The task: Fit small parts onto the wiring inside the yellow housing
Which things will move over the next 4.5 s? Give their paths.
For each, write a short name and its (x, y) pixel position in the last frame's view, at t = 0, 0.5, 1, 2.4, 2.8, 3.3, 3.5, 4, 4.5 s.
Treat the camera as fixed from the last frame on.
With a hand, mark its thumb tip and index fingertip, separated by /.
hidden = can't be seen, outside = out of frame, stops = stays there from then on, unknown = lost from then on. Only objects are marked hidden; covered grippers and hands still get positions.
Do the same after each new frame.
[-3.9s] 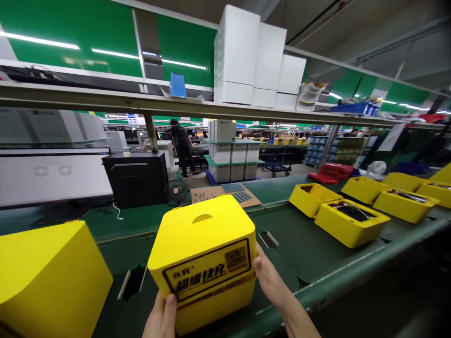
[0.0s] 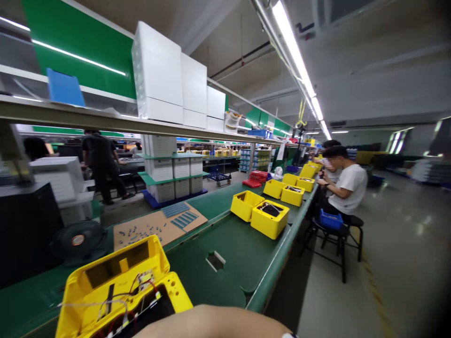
thin wire lead with connector: (88, 303) (101, 301) (113, 299) outside outside outside outside outside outside

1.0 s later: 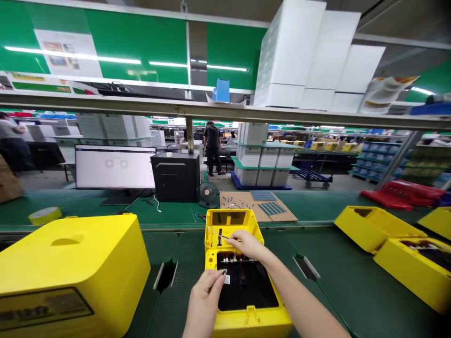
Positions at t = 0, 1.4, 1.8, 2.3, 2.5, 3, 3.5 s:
small blue circuit board: (224, 272) (211, 267) (213, 268) (210, 267) (211, 268) (213, 268) (215, 270)
thin wire lead with connector: (227, 238) (218, 267) (218, 268) (217, 267) (217, 267) (218, 268) (219, 271)
left hand: (225, 273)/(228, 270) (214, 272)/(213, 269) (215, 274)/(217, 268) (214, 273)/(213, 268) (214, 273)/(214, 269) (215, 274)/(216, 270) (216, 277)/(218, 270)
right hand: (228, 239)/(230, 245) (218, 268)/(220, 272) stops

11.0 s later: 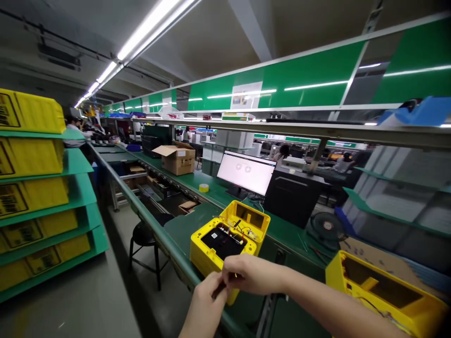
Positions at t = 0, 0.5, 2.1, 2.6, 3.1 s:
small blue circuit board: (293, 256) (220, 238) (222, 242) (222, 240) hidden
thin wire lead with connector: (234, 223) (224, 219) (227, 242) stops
left hand: (229, 286)/(233, 282) (221, 238)/(222, 237) (223, 242)/(222, 238) (224, 243)/(223, 238) unknown
right hand: (233, 288)/(229, 289) (226, 216)/(230, 226) (227, 241)/(226, 242) stops

